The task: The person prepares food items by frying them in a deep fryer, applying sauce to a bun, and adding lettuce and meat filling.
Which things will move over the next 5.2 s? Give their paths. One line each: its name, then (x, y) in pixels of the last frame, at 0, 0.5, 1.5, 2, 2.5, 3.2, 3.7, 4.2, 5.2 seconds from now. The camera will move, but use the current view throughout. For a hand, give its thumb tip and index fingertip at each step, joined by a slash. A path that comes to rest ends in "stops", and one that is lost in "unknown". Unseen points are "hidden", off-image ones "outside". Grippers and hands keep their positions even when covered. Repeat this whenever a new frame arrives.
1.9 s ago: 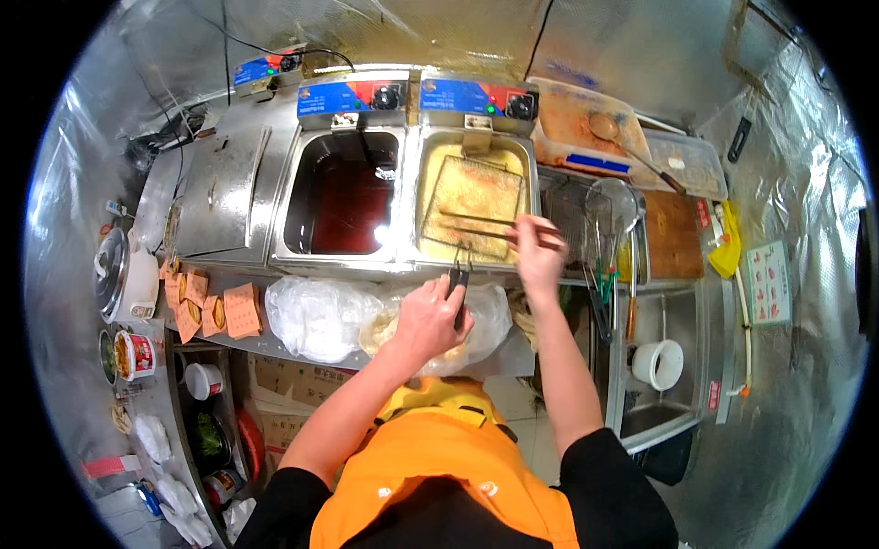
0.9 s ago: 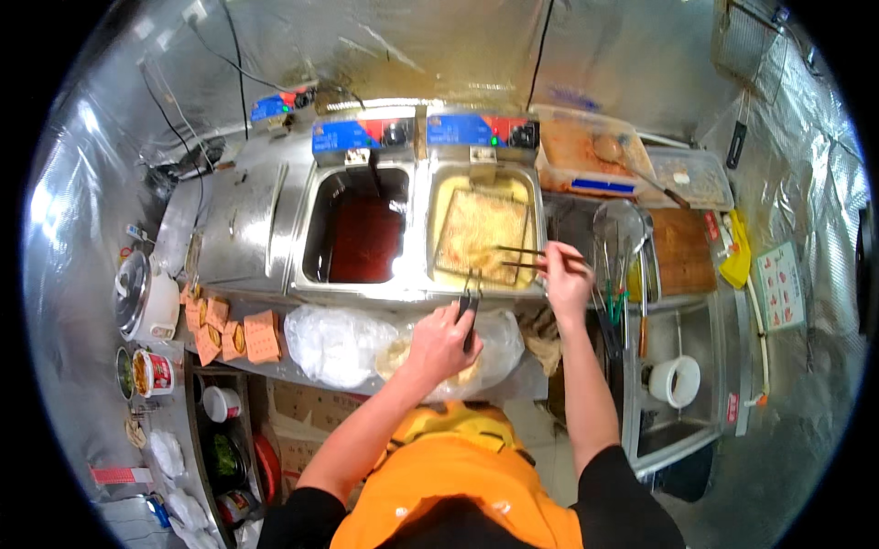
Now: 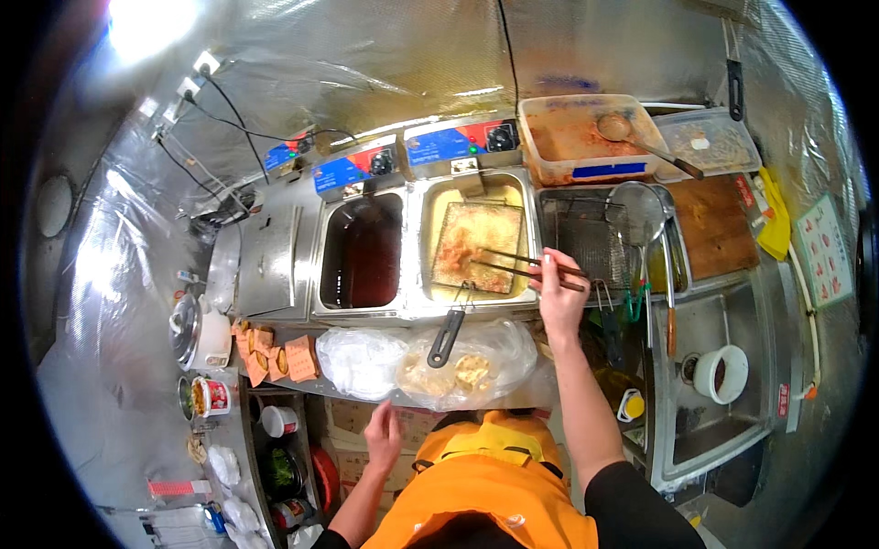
pair of long dark chopsticks: (530, 269) (490, 272) hidden hidden hidden hidden hidden hidden hidden
white order receipt: hidden hidden (207, 521) (207, 521) (206, 521) (246, 500) (243, 497) (242, 496) (223, 505)
left hand: (391, 415)/(388, 402) (384, 499)/(395, 508) (342, 504)/(340, 501) (232, 519)/(232, 515) (212, 519)/(208, 519) (243, 495)/(237, 492) (246, 497)/(242, 493) (245, 495)/(240, 492) (242, 507)/(238, 500)
right hand: (546, 258)/(539, 253) (537, 239)/(539, 227) (282, 419)/(275, 410) (280, 434)/(282, 427) (304, 471)/(308, 466) (302, 482)/(306, 475) (311, 491)/(317, 484) (299, 488)/(304, 482) (351, 497)/(355, 487)

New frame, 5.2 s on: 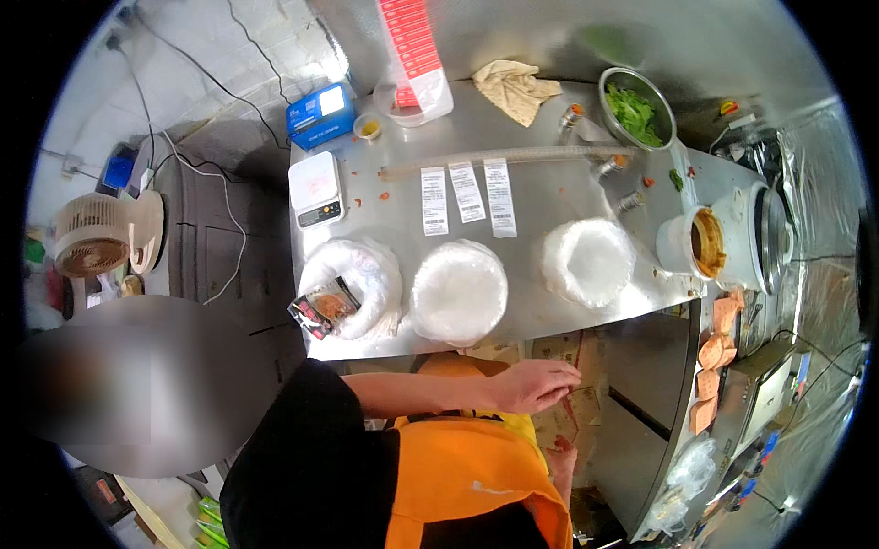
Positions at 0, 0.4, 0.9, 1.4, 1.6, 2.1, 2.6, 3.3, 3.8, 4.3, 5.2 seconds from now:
round flat bun: hidden hidden hidden (658, 489) (657, 492) (661, 524) (724, 461) (730, 474) stops
round flat bun: hidden hidden hidden hidden (660, 498) (662, 531) (724, 472) stops
round flat bun: hidden hidden hidden hidden hidden hidden hidden (671, 496) (671, 496) (665, 486) (714, 483)
clear plastic bag of buns: hidden hidden (667, 514) (657, 505) (655, 507) (670, 517) (666, 520) (661, 509) (642, 490) (641, 485) (636, 479)
left hand: (561, 393)/(575, 383) (596, 430)/(601, 426) (651, 443)/(651, 442) (658, 489)/(659, 482) (665, 489)/(660, 485) (679, 503)/(683, 492) (718, 474)/(728, 459) (669, 513)/(671, 514) (645, 491)/(652, 491) (646, 484)/(648, 478) (666, 493)/(670, 486)
right hand: (550, 447)/(554, 437) (540, 477)/(545, 474) (642, 501)/(648, 493) (659, 496)/(657, 497) (655, 492)/(655, 493) (666, 524)/(663, 515) (722, 460)/(726, 461) (659, 517)/(661, 513) (643, 511)/(648, 513) (657, 480)/(661, 481) (701, 534)/(711, 531)

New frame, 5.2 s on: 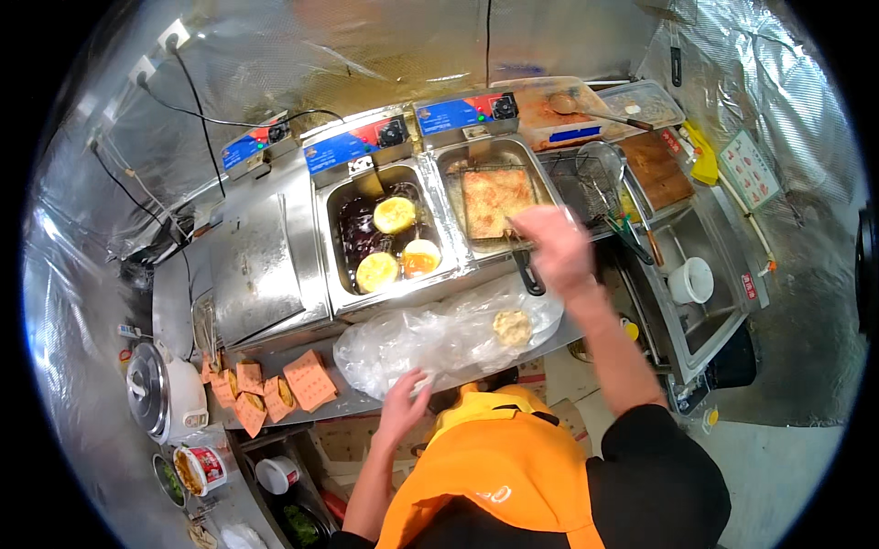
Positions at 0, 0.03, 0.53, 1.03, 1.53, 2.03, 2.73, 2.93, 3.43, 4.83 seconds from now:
wire fryer basket with black handle: (499, 203) (499, 203) (499, 203) (507, 202) (514, 191) (509, 191) (512, 190) (511, 189) (509, 194) (512, 155)
pair of long dark chopsticks: (522, 235) (522, 235) (543, 218) (554, 206) (595, 181) (598, 196) (600, 183) (604, 183) (594, 191) (591, 137)
left hand: (433, 387)/(428, 371) (431, 390)/(426, 375) (492, 302)/(499, 298) (520, 252)/(524, 261) (528, 249)/(533, 258) (527, 256)/(531, 266) (533, 259)/(534, 269) (534, 260)/(535, 270) (532, 262)/(534, 272) (537, 235)/(538, 246)
right hand: (531, 235)/(518, 214) (560, 231)/(546, 207) (536, 225)/(534, 216) (553, 198)/(552, 200) (610, 169)/(601, 171) (595, 190)/(588, 188) (609, 174)/(601, 163) (608, 176)/(601, 172) (607, 178)/(600, 177) (608, 137)/(603, 130)

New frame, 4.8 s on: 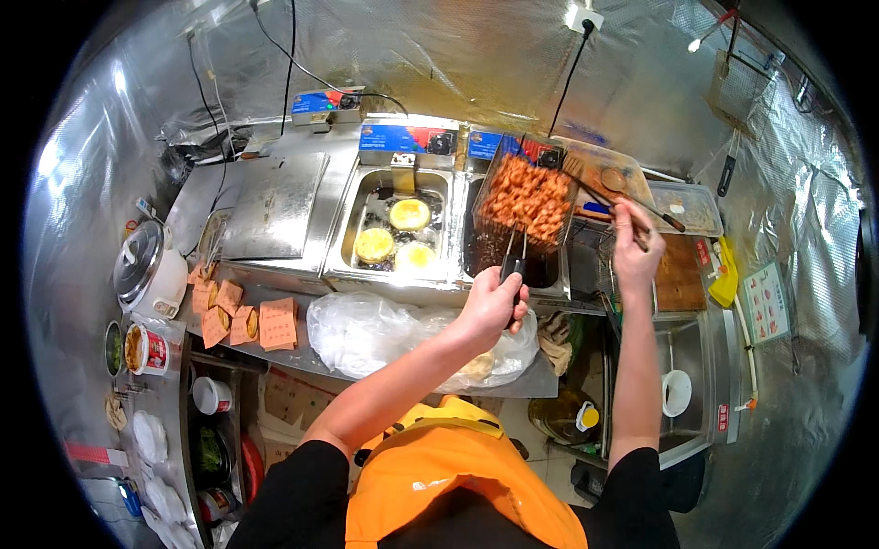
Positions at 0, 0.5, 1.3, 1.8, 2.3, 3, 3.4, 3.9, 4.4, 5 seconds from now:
wire fryer basket with black handle: (527, 196) (484, 184) (389, 223) (390, 215) stops
pair of long dark chopsticks: (604, 203) (534, 174) (410, 241) (433, 225) (426, 216) (414, 224) (417, 220) (413, 221) (404, 231) (419, 214)
left hand: (520, 274)/(517, 284) (455, 269)/(455, 277) (381, 286)/(382, 291) (390, 299)/(386, 276) stops
right hand: (620, 209)/(619, 201) (543, 189)/(545, 176) (411, 255)/(413, 245) (443, 223)/(445, 218) (441, 205)/(440, 200) (425, 210)/(424, 205) (424, 207)/(424, 203) (422, 203)/(422, 200) (415, 211)/(414, 207) (435, 199)/(435, 195)

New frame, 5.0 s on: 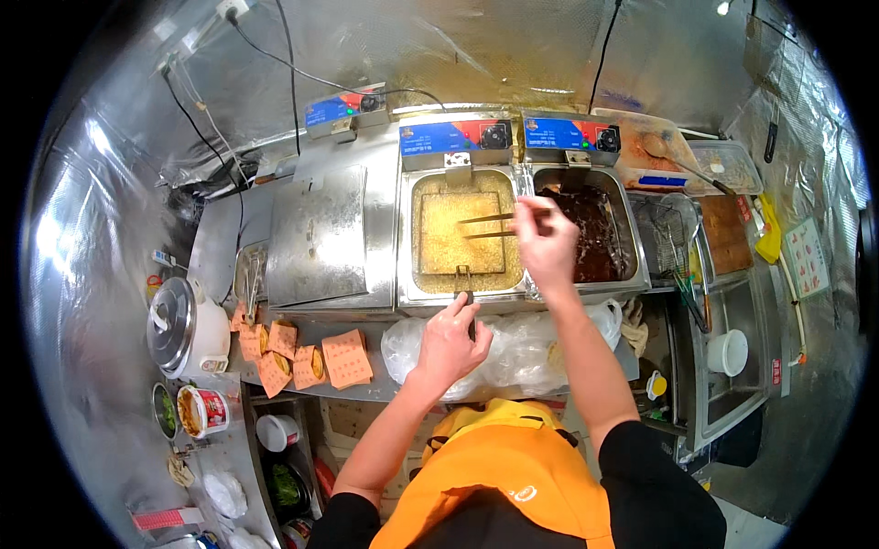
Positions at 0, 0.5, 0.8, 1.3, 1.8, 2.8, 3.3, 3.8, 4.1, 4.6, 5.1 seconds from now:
pair of long dark chopsticks: (499, 225) (493, 240) (503, 235) (504, 250) (556, 234) (547, 237) (519, 253) (507, 241) (496, 243) (499, 223) (498, 237)
left hand: (482, 324)/(476, 305) (480, 315)/(464, 293) (477, 299)/(487, 298) (474, 293)/(478, 302) (466, 287)/(470, 296) (466, 300)/(471, 306) stops
right hand: (515, 207)/(512, 201) (507, 232)/(506, 224) (502, 233)/(504, 225) (509, 244)/(510, 240) (574, 226)/(575, 217) (568, 230)/(568, 221) (541, 234)/(537, 232) (518, 225)/(516, 219) (511, 229)/(510, 221) (508, 206)/(506, 199) (508, 218)/(504, 213)

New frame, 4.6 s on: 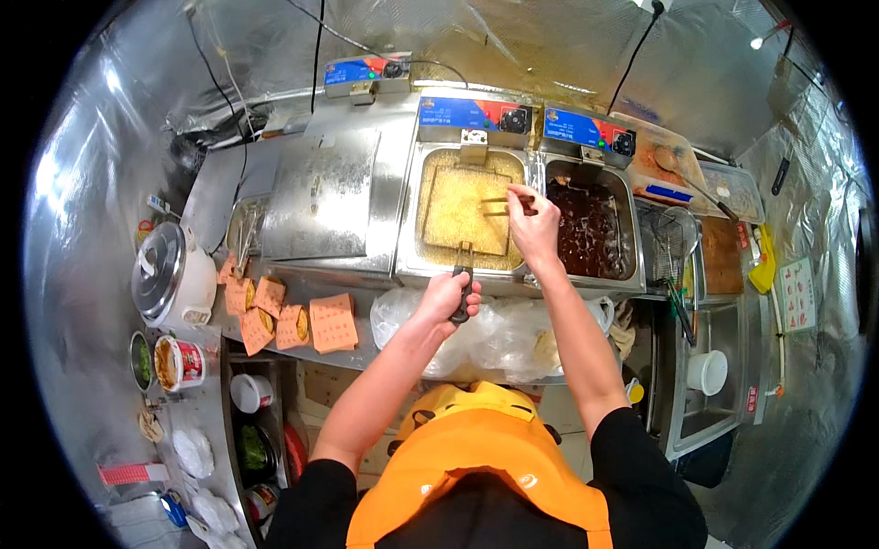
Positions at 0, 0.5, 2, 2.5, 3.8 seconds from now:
pair of long dark chopsticks: (507, 207) (504, 221) (527, 240) (555, 224) (513, 219)
right hand: (518, 192)/(516, 185) (517, 204)/(513, 199) (533, 222)/(532, 218) (579, 215)/(578, 207) (528, 215)/(525, 211)

